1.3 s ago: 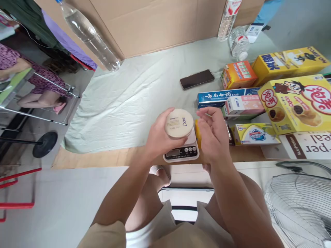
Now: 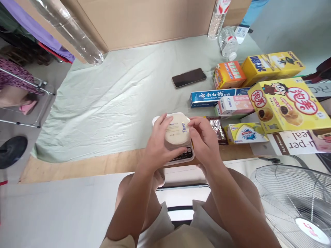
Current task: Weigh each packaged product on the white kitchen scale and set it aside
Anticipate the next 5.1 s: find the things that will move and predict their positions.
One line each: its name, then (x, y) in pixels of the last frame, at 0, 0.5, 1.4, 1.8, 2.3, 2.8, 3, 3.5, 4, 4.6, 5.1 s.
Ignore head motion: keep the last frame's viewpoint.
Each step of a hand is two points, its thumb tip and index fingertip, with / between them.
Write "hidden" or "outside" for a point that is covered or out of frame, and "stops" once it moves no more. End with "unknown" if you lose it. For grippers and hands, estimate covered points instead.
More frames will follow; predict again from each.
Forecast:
round white Dove jar: (177, 130) (182, 91) (211, 77) (211, 80) stops
yellow cream puff box with cartoon boy: (287, 105) (287, 105) (287, 105) (287, 105) (290, 103) (188, 122) (173, 130) (175, 131) (173, 133) (98, 146) (57, 156)
left hand: (185, 148)/(173, 118) (193, 106)/(180, 76) (213, 87)/(212, 69) (260, 99)/(260, 90) (265, 89)/(263, 82) (162, 140)/(161, 130) (147, 148)/(150, 140) (144, 146)/(147, 135) (148, 148)/(151, 137) (73, 160)/(79, 152) unknown
right hand: (191, 127)/(187, 126) (221, 124)/(216, 120) (235, 116)/(232, 112) (289, 123)/(290, 120) (297, 123)/(314, 114) (210, 135)/(207, 129) (185, 140)/(183, 136) (203, 141)/(202, 135) (189, 142)/(189, 139) (107, 164)/(102, 152) (68, 176)/(54, 168)

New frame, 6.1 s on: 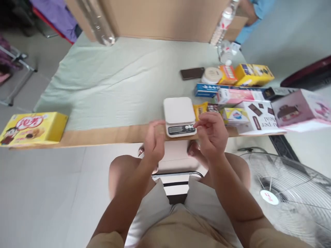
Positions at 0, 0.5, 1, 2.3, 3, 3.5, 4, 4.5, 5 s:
yellow Safeguard soap box: (234, 115) (236, 114) (236, 109) (183, 110) (119, 127) (79, 136) (75, 131) stops
left hand: (160, 131)/(164, 122) (236, 123)/(233, 104) (237, 120)/(230, 100) (161, 103)/(161, 97) (36, 131)/(58, 123) outside/(12, 150) (2, 158)/(20, 154) (181, 114)/(182, 117) (217, 121)/(217, 105)
right hand: (198, 127)/(197, 121) (252, 123)/(254, 120) (245, 129)/(243, 119) (186, 118)/(180, 107) (121, 137)/(115, 127) (80, 143)/(73, 135) (100, 135)/(102, 130) (215, 110)/(212, 111) (223, 114)/(222, 110)

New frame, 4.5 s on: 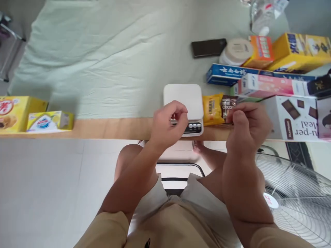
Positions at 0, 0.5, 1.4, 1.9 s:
white and blue Safeguard soap box: (251, 118) (252, 115) (275, 112) (189, 105)
left hand: (183, 113)/(185, 119) (231, 121)/(236, 99) (262, 123)/(287, 105) (187, 116)/(186, 88)
right hand: (235, 112)/(229, 111) (243, 113)/(241, 108) unknown

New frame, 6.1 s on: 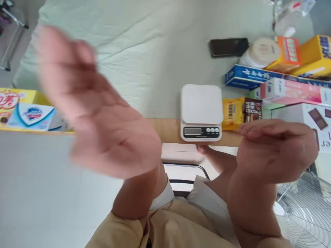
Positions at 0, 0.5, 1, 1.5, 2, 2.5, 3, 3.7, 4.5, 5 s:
yellow sulfur soap packet: (233, 114) (233, 114) (240, 110) (243, 103) (230, 95) (211, 102) (210, 105) (209, 106) (192, 94) (137, 112)
right hand: (285, 135)/(253, 137) (274, 127)/(266, 118) (282, 126)/(275, 116) (303, 124)/(299, 111) (216, 98)/(224, 88) (208, 100)/(212, 91) (218, 103)/(214, 96) (220, 102)/(219, 100) (196, 97)/(200, 92) (184, 102)/(183, 99)

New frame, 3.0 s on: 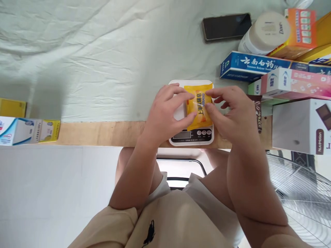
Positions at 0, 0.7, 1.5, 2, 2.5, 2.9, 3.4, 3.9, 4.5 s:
yellow sulfur soap packet: (199, 106) (199, 106) (176, 96) (120, 115) (122, 117) stops
brown cocoa snack packet: (257, 114) (257, 114) (257, 114) (257, 114) (257, 114) (257, 114) (259, 110) (218, 105) (195, 108)
left hand: (191, 110)/(196, 101) (191, 110)/(191, 106) (166, 101)/(157, 88) (113, 119)/(108, 110) (110, 105)/(101, 97) (246, 141)/(250, 135) (266, 139)/(268, 122) (209, 113)/(210, 99) (175, 103)/(174, 98)
right hand: (208, 105)/(203, 95) (211, 103)/(210, 99) (177, 103)/(182, 95) (161, 110)/(161, 104) (218, 107)/(214, 94) (298, 101)/(280, 101) (256, 114)/(257, 103) (217, 111)/(216, 95) (218, 99)/(212, 97)

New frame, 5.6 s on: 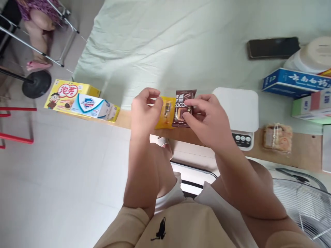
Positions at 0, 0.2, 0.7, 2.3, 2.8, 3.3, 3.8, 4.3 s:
brown cocoa snack packet: (184, 107) (172, 110) (167, 110) (168, 107) (168, 107) (168, 107) (168, 107) hidden
clear-wrapped pastry: (278, 138) (278, 138) (278, 138) (293, 107) (247, 106) (247, 106) (252, 104) (206, 96)
left hand: (160, 100)/(162, 97) (155, 105)/(156, 103) (161, 112)/(157, 116) outside/(315, 106) (225, 89)/(224, 88) (254, 108)/(243, 110) (268, 108)/(257, 107) (195, 77)/(205, 94)
right hand: (185, 114)/(181, 104) (168, 118)/(165, 111) (170, 120)/(165, 117) (275, 126)/(284, 106) (276, 119)/(268, 108) (263, 117)/(257, 109) (256, 119)/(252, 107) (210, 111)/(204, 94)

